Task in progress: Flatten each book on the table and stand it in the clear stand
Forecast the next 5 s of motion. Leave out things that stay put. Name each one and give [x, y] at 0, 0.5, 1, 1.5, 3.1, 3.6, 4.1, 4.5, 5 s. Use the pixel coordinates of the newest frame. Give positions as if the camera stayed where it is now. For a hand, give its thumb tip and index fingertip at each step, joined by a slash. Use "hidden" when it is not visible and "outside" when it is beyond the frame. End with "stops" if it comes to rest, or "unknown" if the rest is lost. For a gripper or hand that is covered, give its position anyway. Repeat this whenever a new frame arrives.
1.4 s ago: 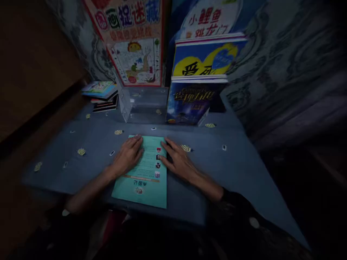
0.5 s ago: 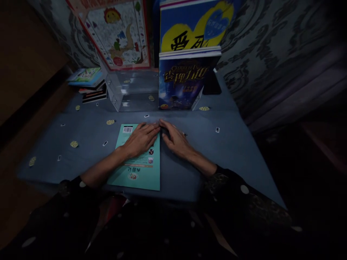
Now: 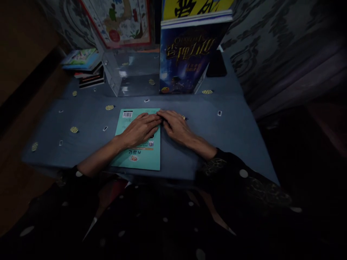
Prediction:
teal Journey to the West book: [138, 138] [137, 139] [134, 139] [137, 141] [139, 149] [140, 133] [133, 94] [133, 118] [135, 134]
left hand: [158, 129]/[166, 122] [159, 148]/[165, 137] [156, 180]/[164, 164] [124, 125]/[128, 116] [115, 182]/[122, 171] [89, 154]/[113, 137] [84, 82]/[113, 92] [103, 92]/[118, 97] [115, 114]/[115, 111]
right hand: [164, 123]/[154, 114] [163, 131]/[153, 126] [162, 151]/[151, 145] [138, 138]/[131, 133] [161, 175]/[143, 171] [168, 141]/[160, 128] [155, 87]/[149, 89] [143, 91]/[139, 101] [151, 116]/[146, 116]

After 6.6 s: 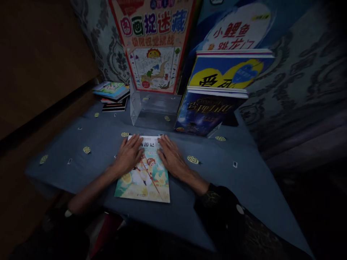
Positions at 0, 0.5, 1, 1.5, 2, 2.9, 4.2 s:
teal Journey to the West book: [144, 167] [146, 173] [149, 174] [151, 159] [157, 166] [150, 142] [144, 32]
left hand: [142, 150]/[144, 140] [127, 146]/[125, 142] unknown
right hand: [157, 152]/[155, 140] [155, 168]/[157, 152] [160, 162]/[167, 146] [166, 146]/[173, 124] [175, 170]/[176, 148] [175, 145]/[172, 132] [177, 42]/[179, 28]

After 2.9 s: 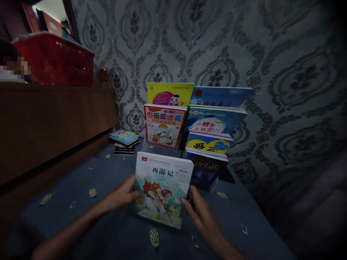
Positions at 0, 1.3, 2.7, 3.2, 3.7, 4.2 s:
teal Journey to the West book: [162, 190] [162, 119] [164, 124] [164, 126] stops
left hand: [139, 196]/[151, 174] [146, 125]/[150, 119] [147, 122]/[149, 119] [148, 123]/[150, 123] [148, 123]/[150, 124] [127, 140]/[126, 137]
right hand: [182, 196]/[178, 183] [180, 126]/[181, 121] [175, 136]/[179, 117] [171, 142]/[178, 132] [169, 143]/[175, 134] [157, 171]/[154, 160]

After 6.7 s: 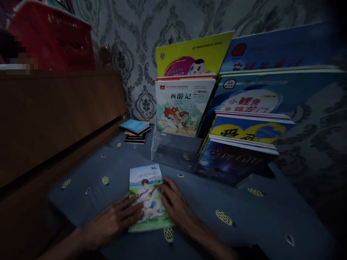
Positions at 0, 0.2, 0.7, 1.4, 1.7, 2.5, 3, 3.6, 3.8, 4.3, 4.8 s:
small green book with a boy playing guitar: [148, 196] [161, 211] [166, 213] [180, 221] [181, 217] [183, 220] [183, 220] [185, 224] stops
left hand: [128, 224]/[146, 214] [134, 234]/[155, 228] [146, 206]/[151, 191] [158, 188]/[162, 180] [159, 186]/[165, 180] [158, 187]/[167, 179] [160, 186]/[168, 179] [174, 193]/[179, 184] [181, 194]/[186, 186] [184, 195]/[191, 188] [186, 197]/[192, 192]
right hand: [163, 194]/[156, 188] [173, 204]/[165, 194] [175, 223]/[167, 204] [161, 196]/[158, 182] [161, 194]/[158, 182] [162, 196]/[162, 182] [172, 198]/[172, 184] [188, 193]/[182, 181] [193, 189]/[186, 178] [196, 190]/[187, 178] [195, 193]/[186, 181]

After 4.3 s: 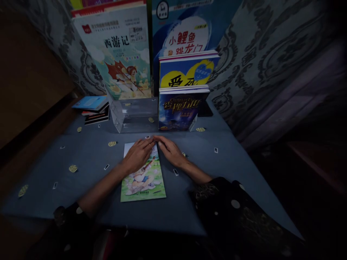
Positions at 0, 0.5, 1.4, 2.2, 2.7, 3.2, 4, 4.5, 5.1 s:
small green book with a boy playing guitar: [142, 170] [142, 170] [142, 169] [142, 169] [142, 168] [141, 162] [140, 163] [139, 163] [137, 162]
left hand: [151, 150]/[156, 143] [152, 151]/[157, 146] [156, 159]/[161, 155] [156, 168]/[162, 164] [160, 194]/[164, 172] [158, 188]/[161, 165] [157, 186]/[163, 182] [147, 198]/[158, 186] [121, 206]/[133, 191]
right hand: [158, 142]/[151, 137] [158, 145]/[151, 139] [159, 151]/[151, 146] [160, 157]/[152, 153] [161, 162]/[153, 157] [158, 157]/[150, 153] [163, 173]/[153, 170] [166, 188]/[151, 182] [151, 195]/[136, 190]

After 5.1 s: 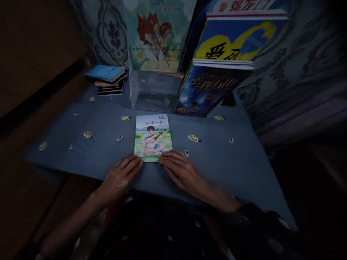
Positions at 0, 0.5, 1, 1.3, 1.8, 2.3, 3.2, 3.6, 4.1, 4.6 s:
small green book with a boy playing guitar: [153, 137] [152, 134] [154, 138] [154, 138] [152, 140] [148, 121] [149, 142] stops
left hand: [133, 173]/[146, 162] [132, 170]/[144, 162] [132, 168]/[145, 160] [137, 156]/[146, 147] [139, 129]/[136, 118] [146, 113]/[146, 106] [129, 151]/[132, 139] [125, 143]/[129, 138] [129, 141]/[130, 135] [141, 136]/[143, 125]
right hand: [164, 167]/[151, 161] [137, 154]/[128, 147] [142, 127]/[139, 119] [153, 127]/[153, 117] [159, 143]/[157, 132] [162, 127]/[158, 113] [136, 145]/[129, 140] [116, 138]/[113, 131] [139, 128]/[132, 122] [147, 114]/[139, 112]

